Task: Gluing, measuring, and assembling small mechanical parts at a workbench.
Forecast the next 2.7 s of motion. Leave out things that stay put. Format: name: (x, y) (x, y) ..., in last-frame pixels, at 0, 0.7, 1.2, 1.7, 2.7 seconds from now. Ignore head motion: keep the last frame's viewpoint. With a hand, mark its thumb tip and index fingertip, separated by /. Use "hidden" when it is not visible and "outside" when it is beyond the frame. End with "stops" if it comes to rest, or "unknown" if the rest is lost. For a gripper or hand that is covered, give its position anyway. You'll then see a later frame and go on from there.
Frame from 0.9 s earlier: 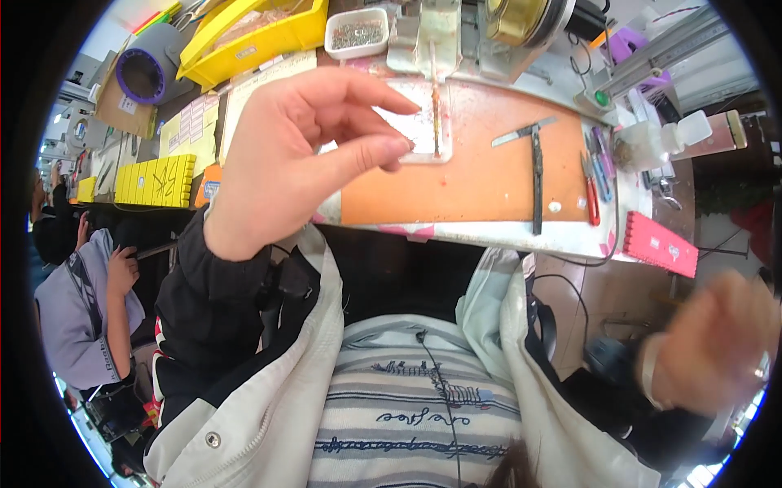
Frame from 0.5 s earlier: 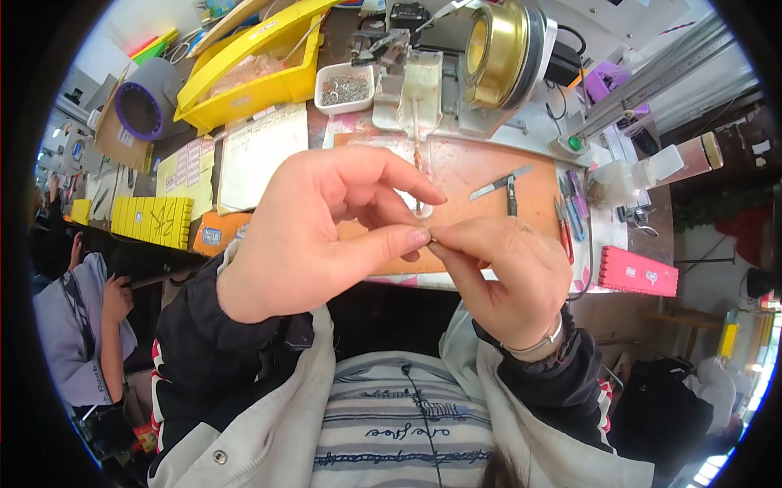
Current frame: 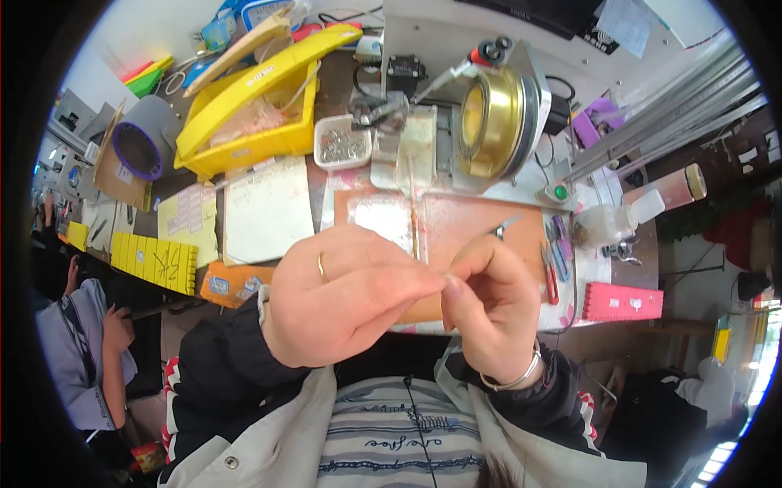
tiny metal part: (446, 279) (360, 225) (395, 220) (384, 178) (388, 104)
left hand: (414, 286)/(433, 277) (335, 233)/(339, 216) (367, 238)/(365, 196) (364, 184)/(363, 166) (375, 106)/(372, 83)
right hand: (438, 283)/(445, 280) outside (394, 230)/(406, 225) (416, 171)/(406, 174) (424, 126)/(423, 129)

